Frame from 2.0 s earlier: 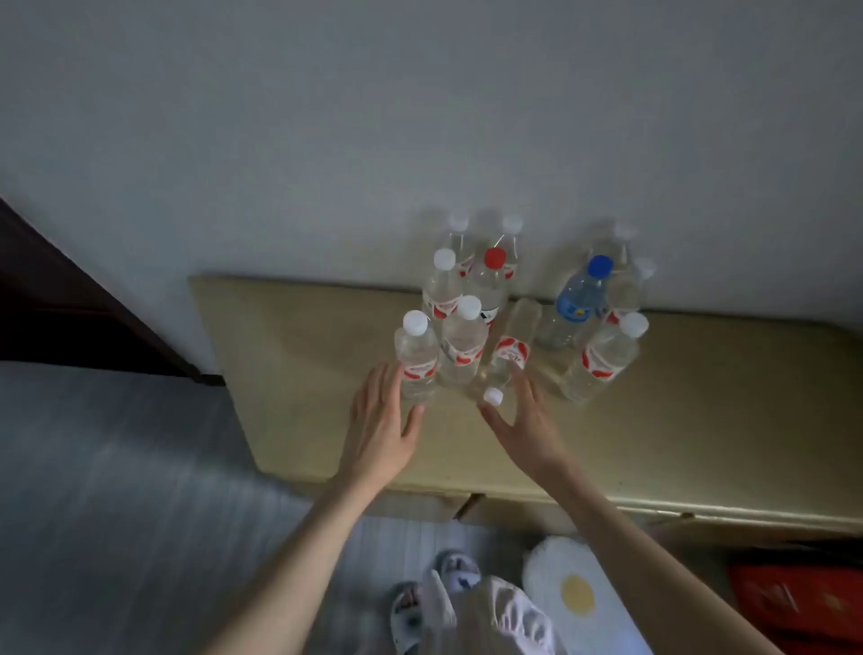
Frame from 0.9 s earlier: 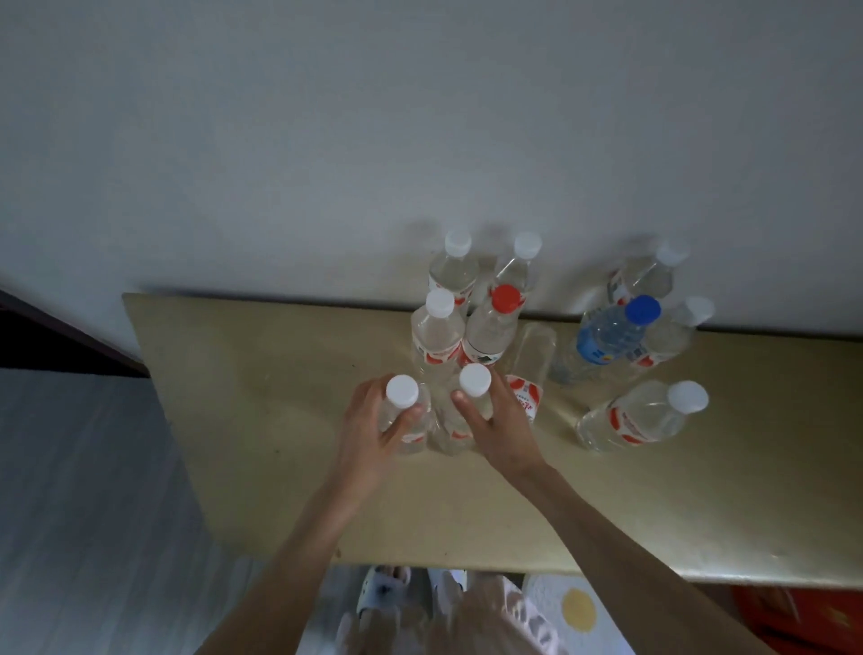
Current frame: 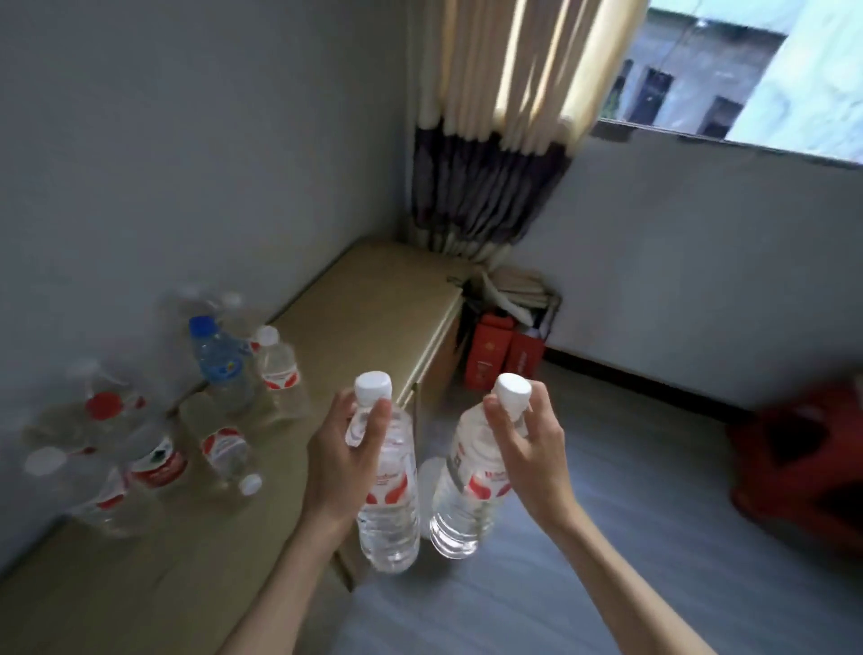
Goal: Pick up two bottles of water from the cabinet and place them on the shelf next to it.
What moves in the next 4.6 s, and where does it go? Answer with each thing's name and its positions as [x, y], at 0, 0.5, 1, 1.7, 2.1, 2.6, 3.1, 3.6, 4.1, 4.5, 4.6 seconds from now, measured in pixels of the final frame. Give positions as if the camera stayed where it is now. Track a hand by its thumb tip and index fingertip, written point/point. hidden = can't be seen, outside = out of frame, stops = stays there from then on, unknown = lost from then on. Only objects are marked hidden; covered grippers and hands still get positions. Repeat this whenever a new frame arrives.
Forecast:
white-capped water bottle with red label: [384, 479] outside hidden hidden hidden hidden hidden hidden hidden hidden hidden
white-capped water bottle with red label: [479, 470] outside hidden hidden hidden hidden hidden hidden hidden hidden hidden
left hand: [386, 404]/[388, 402] outside unknown
right hand: [486, 400]/[495, 401] outside unknown

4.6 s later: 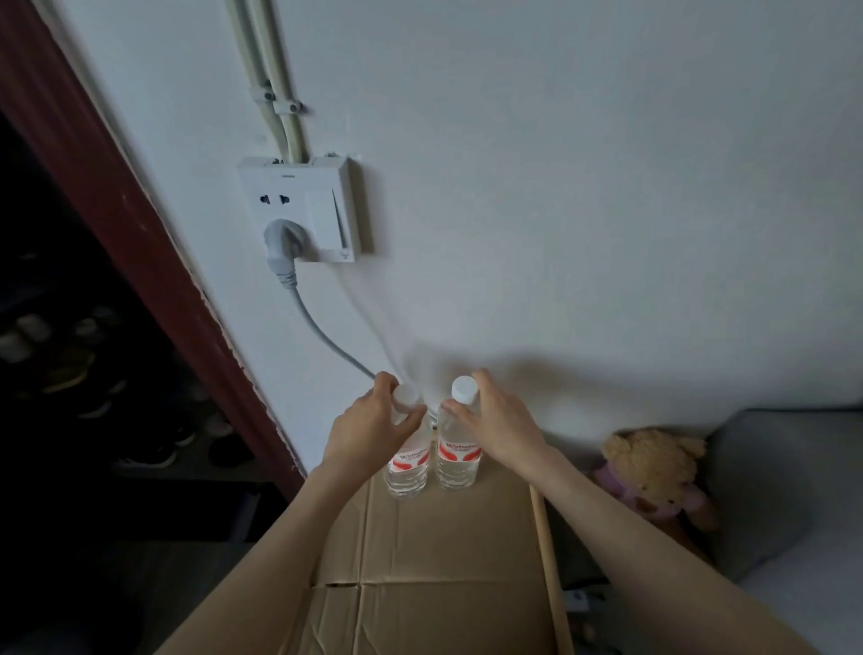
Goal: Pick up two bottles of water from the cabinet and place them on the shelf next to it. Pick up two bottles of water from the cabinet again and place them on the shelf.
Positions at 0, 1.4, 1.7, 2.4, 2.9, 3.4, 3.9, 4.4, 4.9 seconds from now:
white-capped water bottle with red label: [409, 451] [397, 446] [401, 439] [403, 428] [404, 428] [405, 425] [405, 425] [405, 425] hidden
white-capped water bottle with red label: [458, 440] [456, 435] [451, 434] [447, 423] [446, 423] [449, 416] [449, 416] [449, 416] hidden
left hand: [422, 403]/[395, 389] [405, 423]/[413, 382] [403, 403]/[408, 373] [406, 390]/[409, 362] [406, 387]/[410, 360] [417, 390]/[416, 343] [325, 538]/[302, 479] unknown
right hand: [444, 399]/[467, 384] [462, 413]/[454, 386] [444, 405]/[456, 384] [434, 394]/[443, 368] [435, 395]/[445, 368] [436, 398]/[451, 352] [389, 496]/[395, 422] outside unknown

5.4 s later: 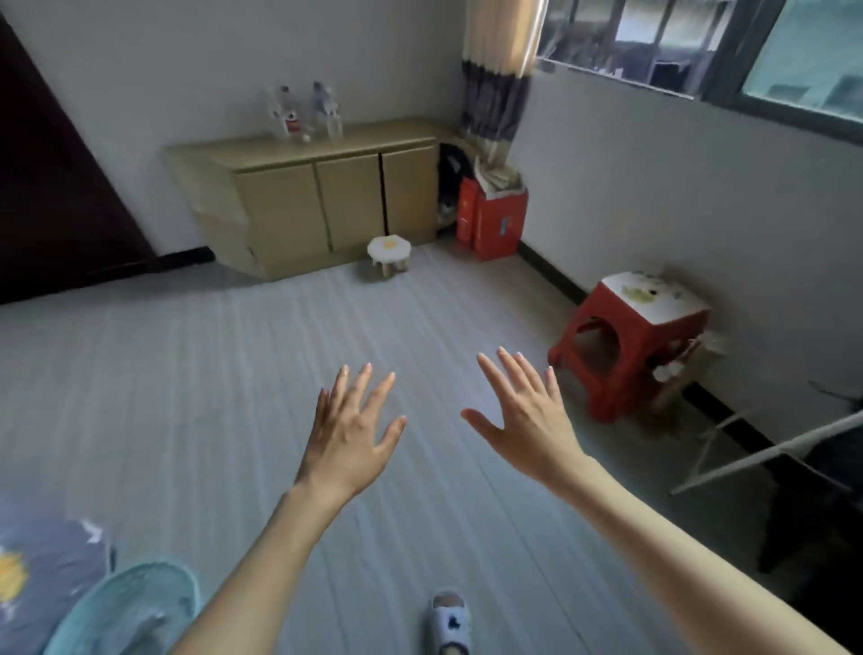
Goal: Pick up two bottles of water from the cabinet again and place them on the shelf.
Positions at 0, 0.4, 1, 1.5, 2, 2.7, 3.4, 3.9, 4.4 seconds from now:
white-capped water bottle with red label: [278, 119] [278, 119] [278, 119] [278, 119] [278, 119] [278, 119] [276, 119] [278, 119] [292, 108]
left hand: [400, 417]/[388, 368] [330, 258]/[312, 238] [253, 143]/[246, 137] [273, 105]/[267, 102] [269, 97]/[264, 99] [272, 94]/[268, 88] [271, 95]/[271, 91] [276, 97]/[274, 94] [288, 76]/[289, 70]
right hand: [460, 406]/[480, 349] [369, 250]/[374, 212] [293, 144]/[297, 122] [303, 106]/[305, 88] [293, 95]/[297, 82] [304, 88]/[308, 78] [324, 99]/[322, 94] [312, 96]/[316, 93] [315, 83]/[319, 83]

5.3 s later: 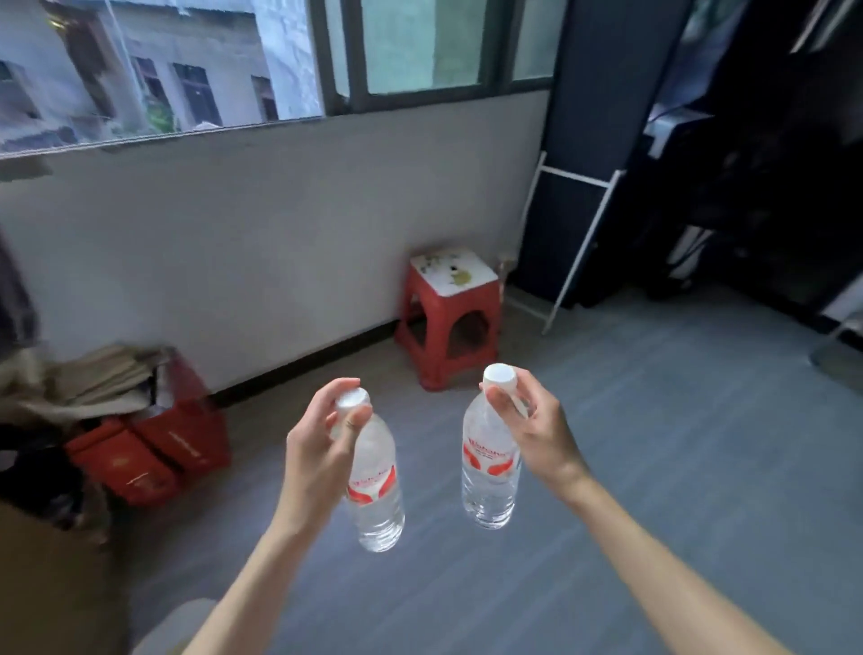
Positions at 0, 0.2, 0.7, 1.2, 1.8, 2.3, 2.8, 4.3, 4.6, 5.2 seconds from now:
white-capped water bottle with red label: [372, 475] [504, 412] [715, 314] outside outside outside outside outside outside outside
white-capped water bottle with red label: [491, 451] [622, 420] [822, 332] outside outside outside outside outside stops
left hand: [372, 406]/[369, 388] [533, 349]/[531, 334] [770, 265]/[775, 254] outside outside outside outside outside outside outside
right hand: [483, 387]/[479, 382] [638, 360]/[635, 355] outside outside outside outside outside outside outside outside

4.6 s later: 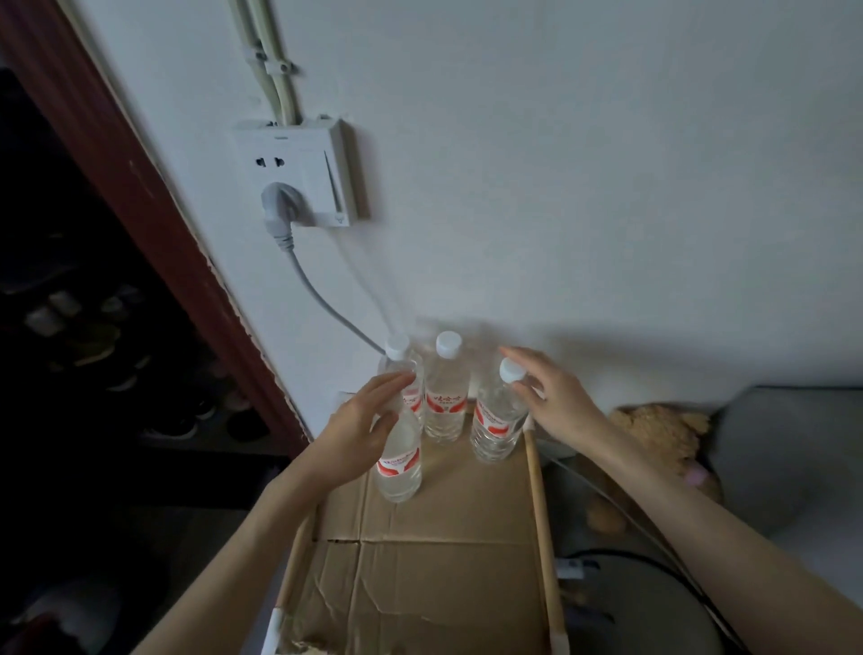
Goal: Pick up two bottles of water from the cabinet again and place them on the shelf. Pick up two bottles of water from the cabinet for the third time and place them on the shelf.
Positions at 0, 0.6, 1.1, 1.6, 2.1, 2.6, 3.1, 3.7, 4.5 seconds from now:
white-capped water bottle with red label: [398, 454] [391, 450] [395, 439] [396, 436] [398, 438] [405, 446] [405, 446] hidden hidden
white-capped water bottle with red label: [499, 416] [496, 421] [486, 398] [485, 395] [484, 395] [509, 403] [509, 403] hidden hidden
left hand: [394, 409]/[415, 370] [380, 407]/[403, 376] [392, 401]/[408, 368] [386, 389]/[406, 359] [398, 398]/[409, 363] [409, 403]/[404, 345] [118, 579]/[55, 482] unknown
right hand: [511, 380]/[499, 342] [505, 380]/[493, 352] [481, 357]/[495, 342] [495, 356]/[492, 333] [490, 363]/[495, 320] [493, 376]/[497, 318] [200, 485]/[154, 384] unknown

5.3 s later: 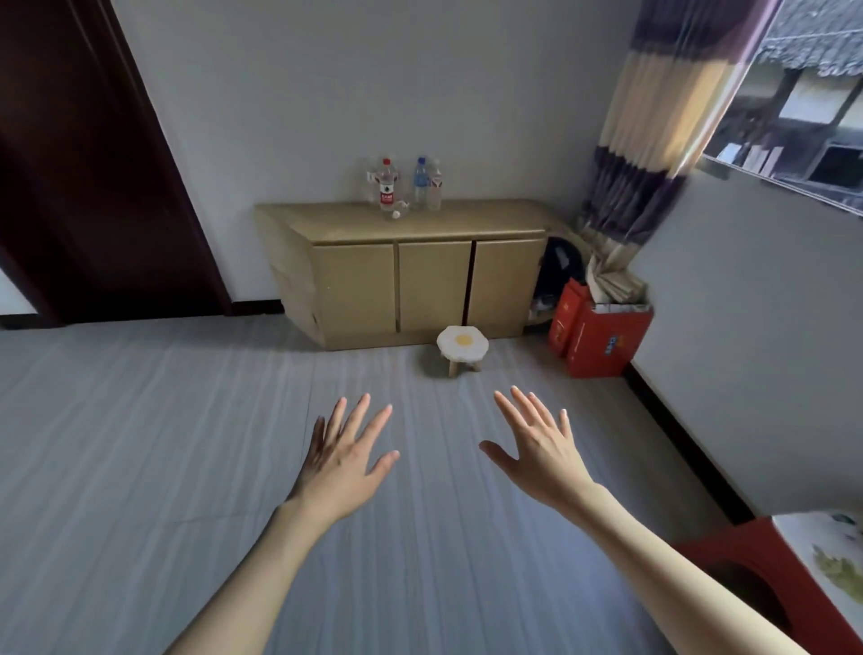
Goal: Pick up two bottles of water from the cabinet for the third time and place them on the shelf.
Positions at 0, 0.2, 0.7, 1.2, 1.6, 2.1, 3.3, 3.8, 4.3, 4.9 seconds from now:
white-capped water bottle with red label: [401, 209] [401, 209] [401, 209] [401, 209] [401, 209] [401, 209] [399, 197] [409, 181] [412, 182] [446, 170]
white-capped water bottle with red label: [434, 186] [434, 186] [434, 186] [434, 186] [434, 186] [434, 186] [436, 189] [434, 194] [436, 195] [475, 185]
left hand: [396, 444]/[387, 397] [403, 378]/[394, 344] [401, 247]/[388, 234] [378, 201]/[371, 194] [385, 197]/[381, 186] [398, 194]/[393, 185] [398, 194]/[393, 186] [415, 176]/[409, 169] [418, 176]/[413, 172] [453, 148]/[457, 158]
right hand: [482, 439]/[498, 386] [470, 374]/[484, 336] [444, 245]/[449, 223] [417, 204]/[423, 190] [418, 194]/[425, 184] [427, 178]/[435, 173] [427, 180]/[439, 179] [424, 187]/[439, 183] [430, 185]/[441, 184] [476, 170]/[481, 170]

